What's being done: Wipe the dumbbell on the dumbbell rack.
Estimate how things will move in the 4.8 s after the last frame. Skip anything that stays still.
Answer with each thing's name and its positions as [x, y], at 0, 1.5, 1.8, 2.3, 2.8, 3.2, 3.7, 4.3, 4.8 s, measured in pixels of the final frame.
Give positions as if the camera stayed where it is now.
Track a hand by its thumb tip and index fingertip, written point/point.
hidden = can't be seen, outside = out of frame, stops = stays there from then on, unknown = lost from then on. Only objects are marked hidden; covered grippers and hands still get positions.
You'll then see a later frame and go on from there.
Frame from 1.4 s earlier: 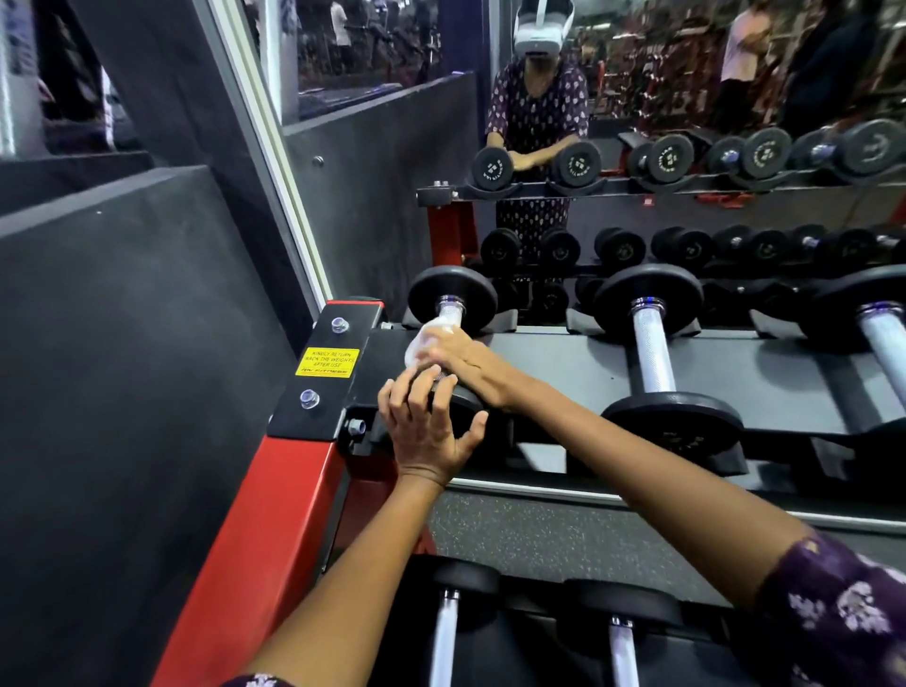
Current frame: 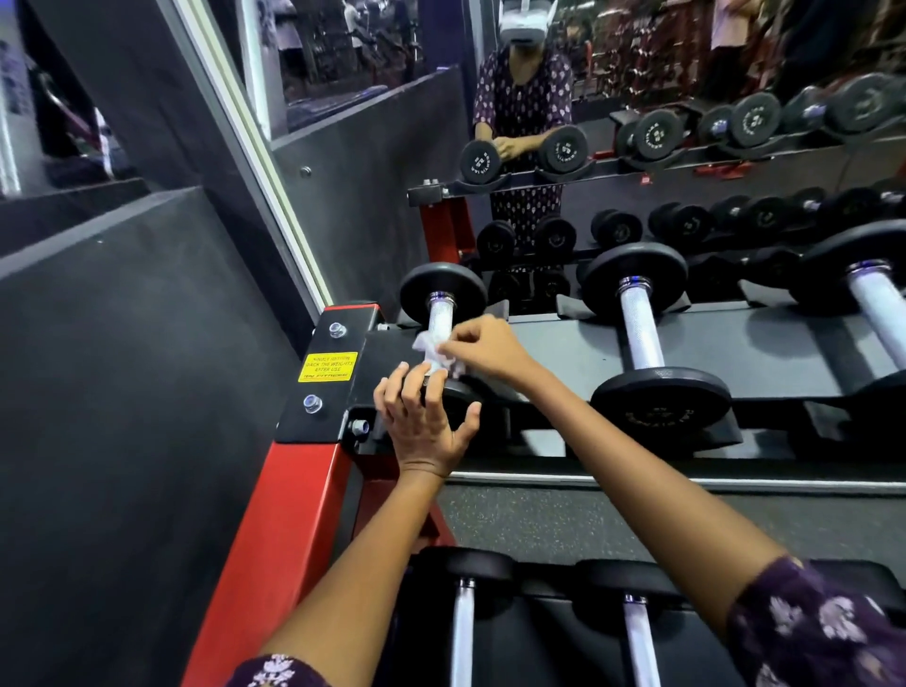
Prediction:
white wipe: [432, 350] [446, 316] [444, 318] [453, 346] [446, 368] [441, 361] [435, 369] [431, 326] [421, 347]
right hand: [437, 352]/[456, 365] [451, 328]/[447, 312] [449, 331]/[442, 317] [458, 350]/[449, 337] [459, 380]/[462, 367] [446, 369]/[453, 362] [448, 372]/[451, 372] [440, 316]/[438, 323] [432, 345]/[426, 344]

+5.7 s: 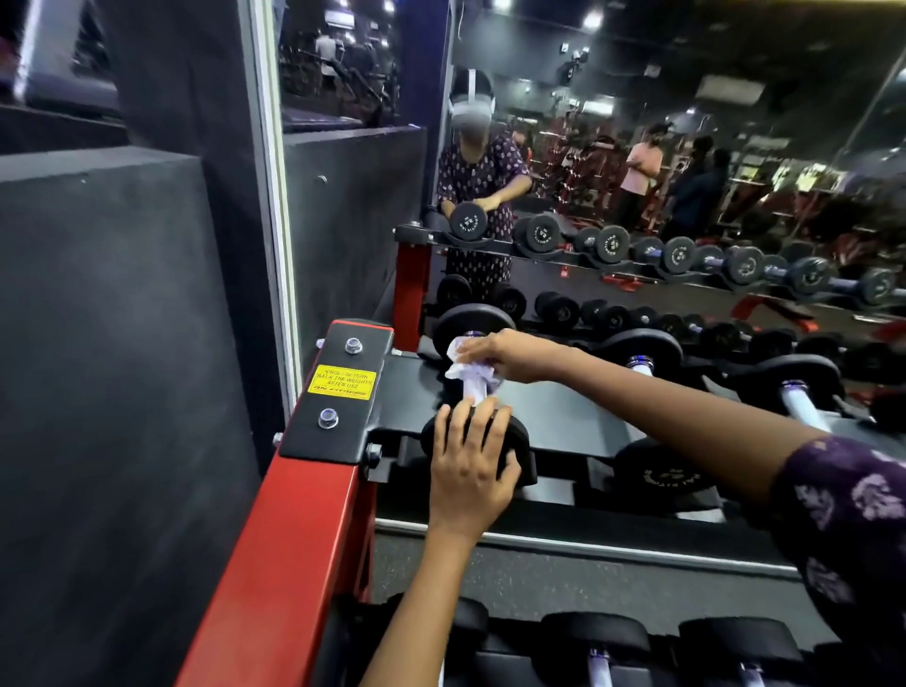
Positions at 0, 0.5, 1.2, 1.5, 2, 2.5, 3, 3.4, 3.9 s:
white wipe: [469, 363] hidden hidden hidden [463, 386] [474, 351] [477, 356] [477, 348] [509, 378]
left hand: [506, 447]/[500, 401] [504, 447]/[502, 400] [499, 448]/[500, 400] [501, 443]/[501, 400] [492, 444]/[484, 396] [494, 449]/[483, 400] [501, 444]/[485, 399] [507, 432]/[482, 403] [503, 414]/[487, 398]
right hand: [495, 372]/[461, 366] [473, 404]/[467, 407] [484, 396]/[469, 407] [479, 391]/[459, 395] [515, 385]/[478, 396] [500, 354]/[487, 353] [486, 366]/[478, 359] [487, 356]/[480, 357] [531, 387]/[518, 382]

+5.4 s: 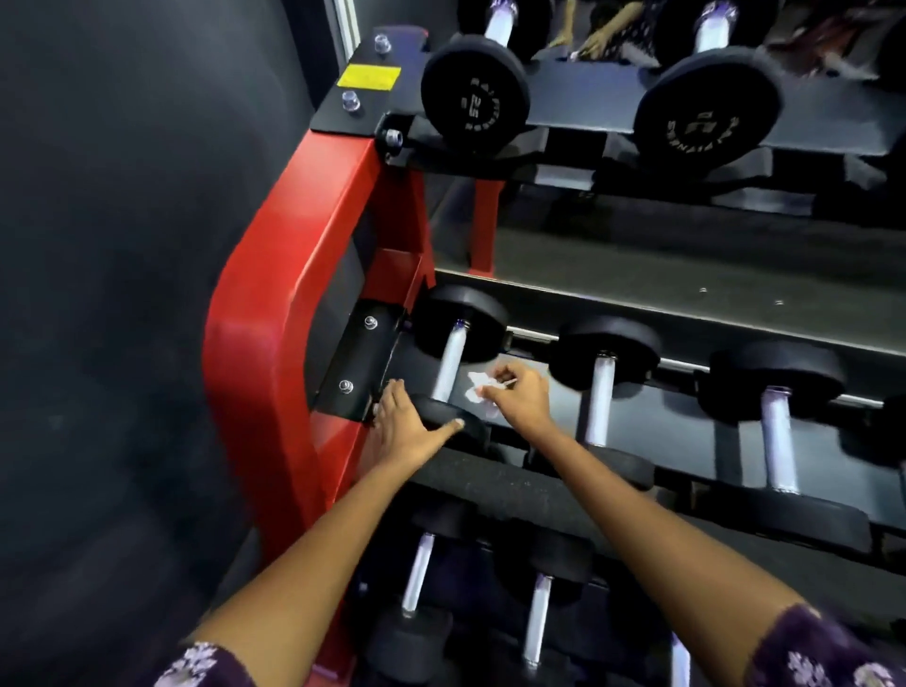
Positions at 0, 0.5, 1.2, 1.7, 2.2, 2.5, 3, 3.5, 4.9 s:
white wipe: [483, 385] [436, 379] [434, 377] [447, 346] [442, 380] [442, 385] [453, 382] [449, 392] [452, 356]
left hand: [457, 417]/[392, 377] [468, 413]/[425, 403] [461, 410]/[446, 399] [461, 416]/[439, 394] stops
right hand: [479, 392]/[486, 379] [437, 396]/[437, 389] [439, 396]/[436, 392] [451, 361]/[451, 362] [454, 394]/[449, 391] [449, 396]/[446, 393] [458, 399]/[460, 394] [454, 405]/[452, 395] [458, 362]/[462, 349]

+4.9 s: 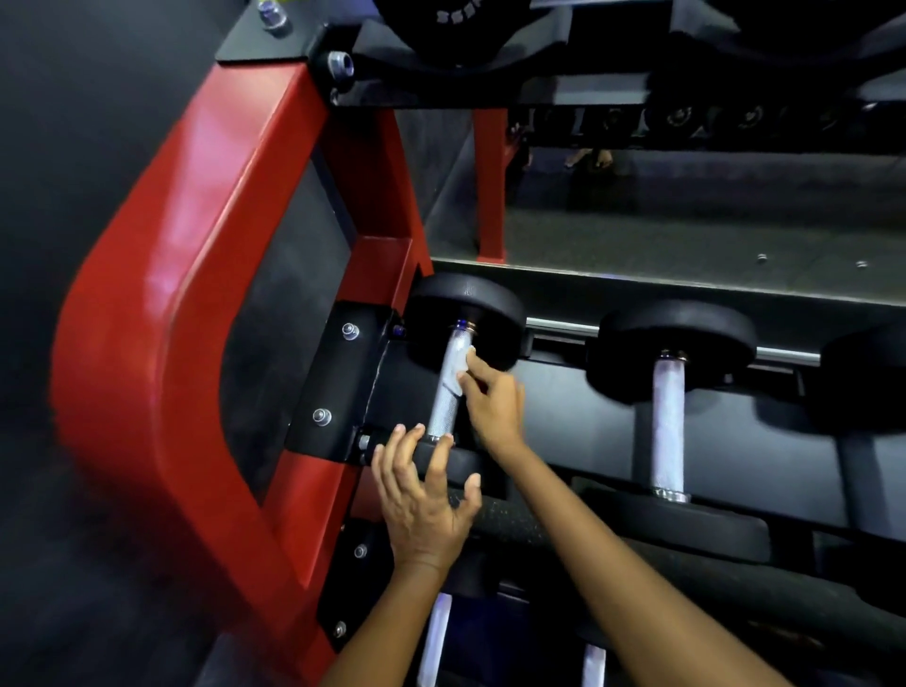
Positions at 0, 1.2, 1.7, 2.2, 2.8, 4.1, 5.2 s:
white wipe: [456, 368] [431, 392] [429, 395] [427, 398] [439, 353] [448, 357] [439, 425]
left hand: [468, 454]/[438, 429] [468, 456]/[440, 429] [466, 460]/[426, 423] [468, 454]/[416, 422] stops
right hand: [463, 376]/[468, 357] [442, 401]/[439, 403] [428, 416]/[420, 422] [435, 423]/[420, 418] [446, 399]/[455, 396] [450, 388]/[450, 345] [452, 432]/[448, 422]

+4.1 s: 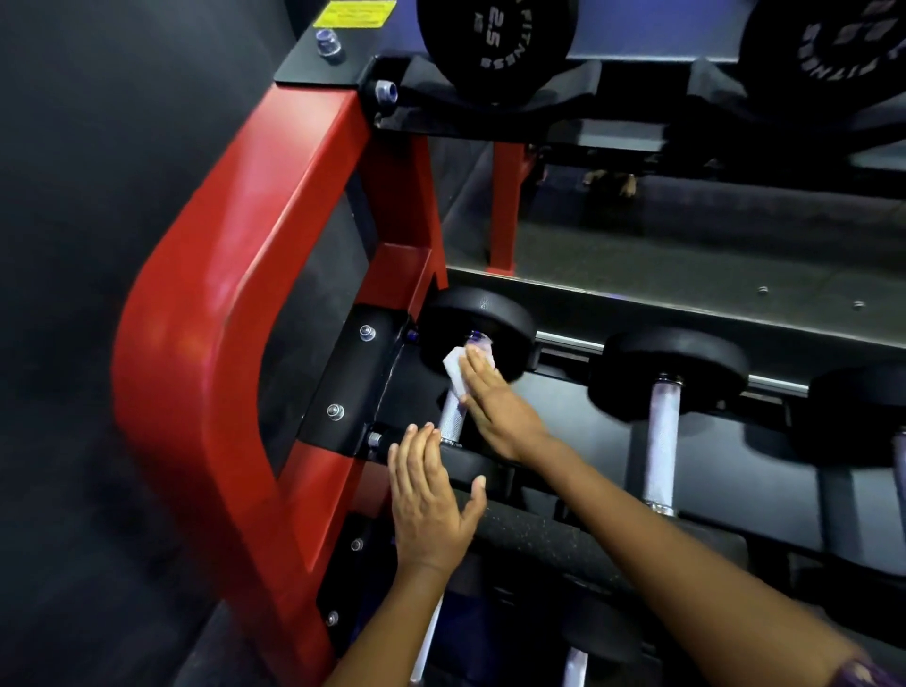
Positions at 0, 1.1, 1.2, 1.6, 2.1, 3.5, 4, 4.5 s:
white wipe: [460, 365] [448, 428] [444, 412] [455, 360] [450, 377] [441, 411] [459, 354] [494, 432]
right hand: [460, 395]/[463, 354] [459, 436]/[456, 426] [456, 417]/[454, 409] [461, 375]/[464, 375] [460, 396]/[457, 392] [453, 426]/[448, 420] [470, 376]/[461, 373] [505, 447]/[500, 436]

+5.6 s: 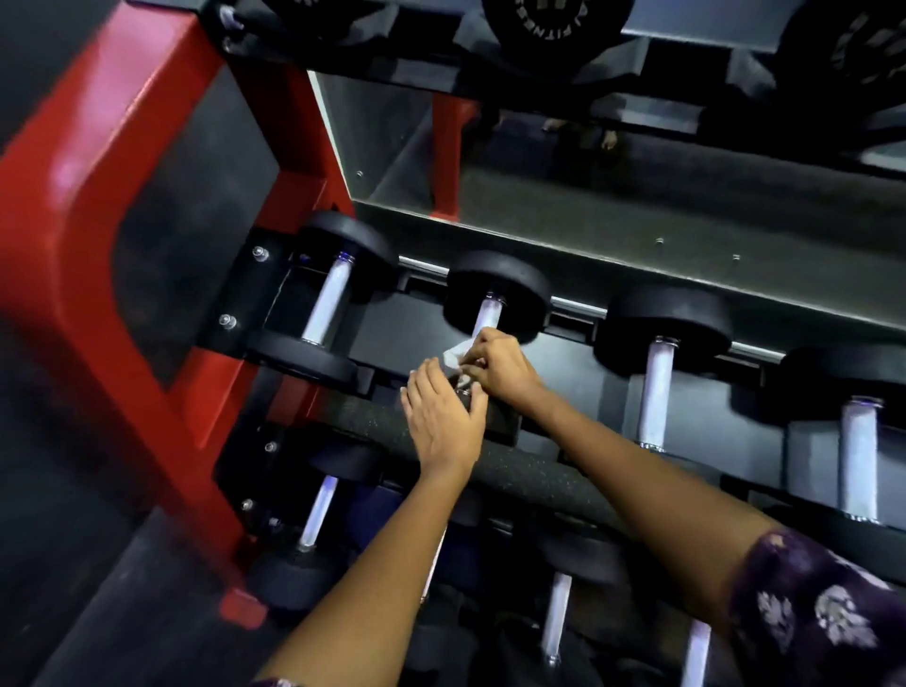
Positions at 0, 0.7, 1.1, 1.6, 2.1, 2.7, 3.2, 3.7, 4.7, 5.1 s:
white wipe: [457, 356] [461, 364] [458, 362] [462, 380] [445, 373] [469, 348] [467, 337] [462, 363] [465, 367] [473, 374]
left hand: [472, 381]/[427, 362] [513, 436]/[423, 377] [514, 439]/[429, 378] [519, 433]/[424, 365] [515, 428]/[420, 366] [513, 424]/[453, 384] [509, 448]/[466, 386] [488, 452]/[466, 381] [497, 418]/[468, 388] [495, 417]/[466, 387]
right hand: [467, 371]/[466, 367] [469, 381]/[466, 373] [464, 375]/[465, 369] [484, 386]/[465, 386] [462, 385]/[447, 386] [481, 360]/[477, 353] [478, 354]/[476, 350] [473, 375]/[470, 375] [475, 378]/[475, 377] [478, 383]/[477, 382]

